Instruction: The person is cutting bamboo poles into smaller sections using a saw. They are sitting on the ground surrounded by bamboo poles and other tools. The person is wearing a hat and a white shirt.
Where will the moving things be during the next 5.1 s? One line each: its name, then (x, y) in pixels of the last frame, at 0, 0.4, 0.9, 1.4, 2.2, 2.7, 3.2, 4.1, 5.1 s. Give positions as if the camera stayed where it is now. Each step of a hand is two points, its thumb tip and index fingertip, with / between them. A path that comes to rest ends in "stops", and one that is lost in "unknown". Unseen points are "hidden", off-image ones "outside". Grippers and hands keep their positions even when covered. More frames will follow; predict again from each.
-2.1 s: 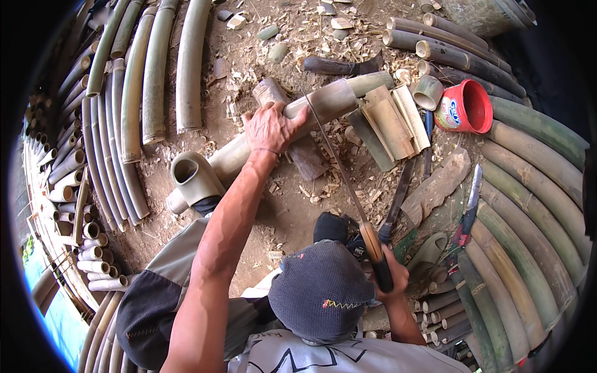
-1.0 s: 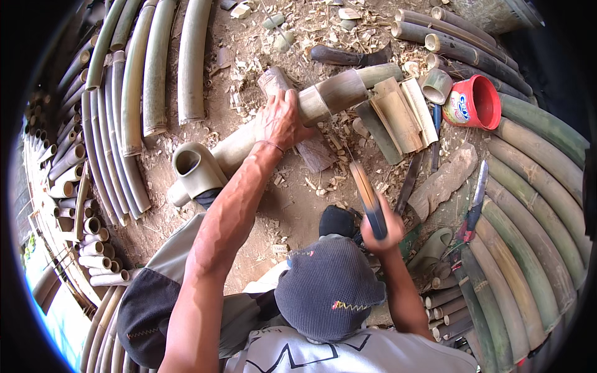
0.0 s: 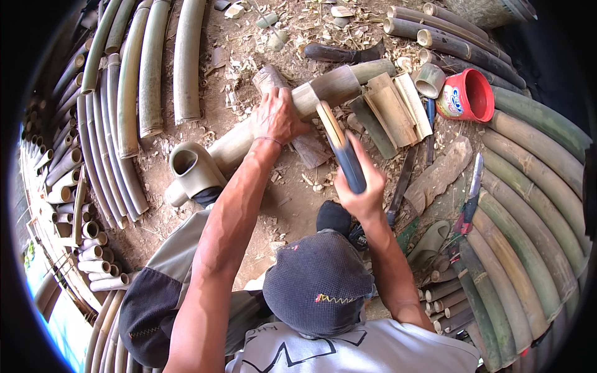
hand saw with wooden and black handle: (315, 96) (338, 148) (330, 130) (317, 101) (358, 205) (356, 197) (305, 99) (357, 206) (353, 187)
long thick bamboo tube: (239, 142) (235, 145) (238, 142) (238, 141) (231, 145) (234, 143) (279, 126) stops
short brownish bamboo section: (336, 87) (331, 88) (332, 88) (328, 85) (320, 88) (317, 92) stops
left hand: (308, 129)/(284, 98) (302, 129)/(280, 100) (305, 128)/(281, 98) (306, 126)/(280, 98) (303, 129)/(275, 99) (301, 133)/(276, 103) (341, 83)/(323, 55) (342, 101)/(324, 85) (344, 99)/(325, 84)
right hand: (347, 184)/(356, 148) (358, 216)/(368, 184) (356, 207)/(367, 174) (345, 180)/(355, 145) (374, 250)/(382, 224) (371, 247)/(379, 218) (330, 171)/(337, 133) (371, 257)/(377, 227) (369, 239)/(377, 209)

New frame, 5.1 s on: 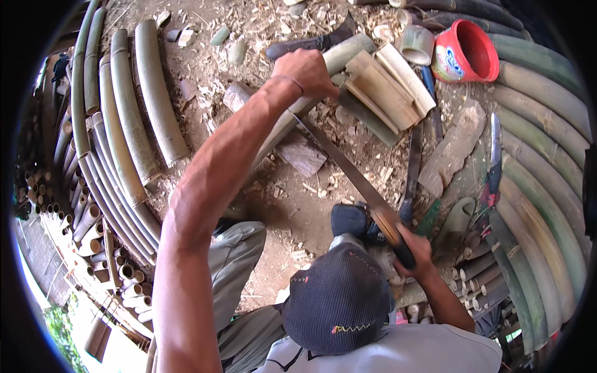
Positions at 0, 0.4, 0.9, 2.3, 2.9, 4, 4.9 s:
hand saw with wooden and black handle: (364, 189) (373, 198) (376, 204) (417, 235) (464, 181) stops
long thick bamboo tube: (271, 140) (271, 135) (272, 138) (268, 198) (234, 171) (237, 191) (239, 186)
short brownish bamboo section: (312, 82) (313, 79) (314, 82) outside stops
long machete: (412, 171) (412, 171) (412, 171) (412, 171) (412, 171) (416, 173) (316, 157)
left hand: (335, 93)/(311, 80) (333, 90)/(313, 77) (336, 98)/(313, 84) (335, 73)/outside (212, 200)/(192, 168) (239, 209)/(230, 170) (257, 202)/(253, 170)
right hand: (388, 242)/(392, 211) (391, 245)/(394, 213) (400, 267)/(406, 237) (411, 283)/(429, 260) (426, 219)/(445, 206) (394, 221)/(417, 206) (334, 202)/(345, 183)

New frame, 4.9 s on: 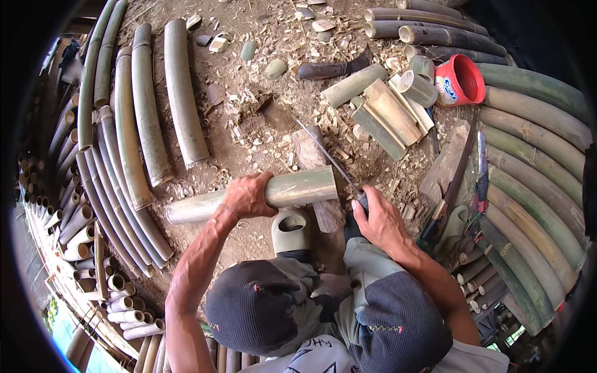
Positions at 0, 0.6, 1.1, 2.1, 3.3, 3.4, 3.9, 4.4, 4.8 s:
long thick bamboo tube: (257, 195) (257, 198) (257, 199) (232, 193) (252, 220) (257, 224) (247, 221) (255, 221) (259, 226)
long machete: (338, 166) (306, 149) (327, 162) (358, 144) (365, 152) (365, 152) (371, 144) (388, 192) (337, 204)
brown wooden support block: (315, 163) (315, 163) (315, 163) (315, 163) (316, 184) (321, 191) stops
left hand: (276, 211)/(271, 180) (278, 211)/(269, 181) (277, 208)/(269, 179) (236, 209)/(215, 175) (268, 232)/(267, 199) (273, 238)/(275, 205) (272, 232)/(270, 196) (282, 234)/(286, 200) (287, 240)/(287, 204)
right hand: (355, 204)/(364, 188) (339, 202)/(350, 185) (345, 192)/(355, 181) (378, 179)/(376, 153) (320, 239)/(342, 206) (324, 245)/(342, 216) (390, 176)/(391, 156) (396, 250)/(406, 225) (352, 239)/(357, 224)

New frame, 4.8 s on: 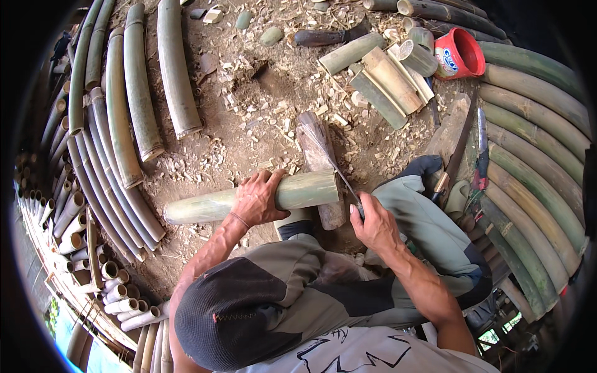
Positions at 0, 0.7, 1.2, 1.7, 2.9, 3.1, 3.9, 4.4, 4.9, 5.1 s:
long machete: (338, 172) (335, 169) (324, 149) (328, 165) (338, 167) (336, 137) (326, 143) (334, 165) (331, 145) (337, 162)
left hand: (285, 212)/(284, 174) (284, 208)/(279, 176) (281, 205)/(278, 176) (284, 205)/(279, 176) (270, 204)/(269, 175) (270, 199)/(268, 174) (272, 207)/(270, 175) (275, 203)/(273, 175) stops
right hand: (354, 209)/(359, 193) (352, 200)/(356, 191) (341, 198)/(348, 187) (345, 196)/(351, 185) (349, 202)/(358, 193) (344, 204)/(353, 190) (343, 203)/(353, 188) (347, 199)/(355, 190) (343, 200)/(353, 190) (348, 194)/(359, 189)

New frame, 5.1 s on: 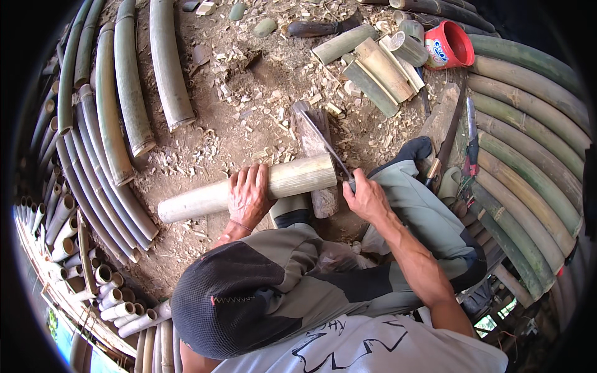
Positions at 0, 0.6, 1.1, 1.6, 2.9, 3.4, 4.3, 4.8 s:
long thick bamboo tube: (249, 189) (248, 184) (246, 185) (245, 187) (252, 183) (251, 187) (236, 120) (233, 194)
long machete: (332, 152) (332, 129) (330, 153) (326, 131) (336, 156) (335, 151) (361, 142) (337, 159)
left hand: (272, 192)/(265, 163) (261, 197)/(265, 163) (261, 192)/(261, 161) (262, 194)/(261, 166) (265, 196)/(263, 162) (263, 195)/(260, 166) (235, 170)/(203, 130) (175, 198)/(186, 189)
right hand: (344, 183)/(354, 178) (342, 194)/(352, 182) (343, 189)/(354, 187) (338, 193)/(348, 176) (346, 190)/(357, 181) (348, 191)/(358, 183) (367, 173)/(377, 171) (330, 208)/(352, 190)

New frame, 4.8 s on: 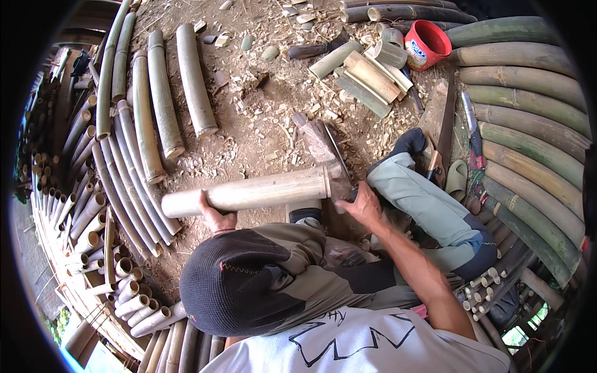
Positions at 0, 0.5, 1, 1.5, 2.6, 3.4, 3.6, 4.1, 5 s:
long thick bamboo tube: (250, 193) (267, 185) (274, 178) stops
long machete: (340, 159) (360, 151) (352, 158) (345, 157) (344, 153) (344, 158) (342, 153) (340, 127) (345, 157)
left hand: (198, 191)/(209, 189) (255, 188)/(218, 167) (288, 196)/(297, 160) (290, 194)/(292, 166) (288, 193)/(290, 165) (278, 200)/(287, 167) (278, 191)/(287, 162) (279, 191)/(284, 165) (282, 188)/(285, 161)
right hand: (338, 203)/(358, 188) (371, 190)/(380, 182) (364, 196)/(374, 187) (356, 186)/(364, 183) (354, 183)/(362, 174) (355, 188)/(364, 185) (355, 185)/(364, 178) (350, 183)/(359, 171) (352, 188)/(362, 183)

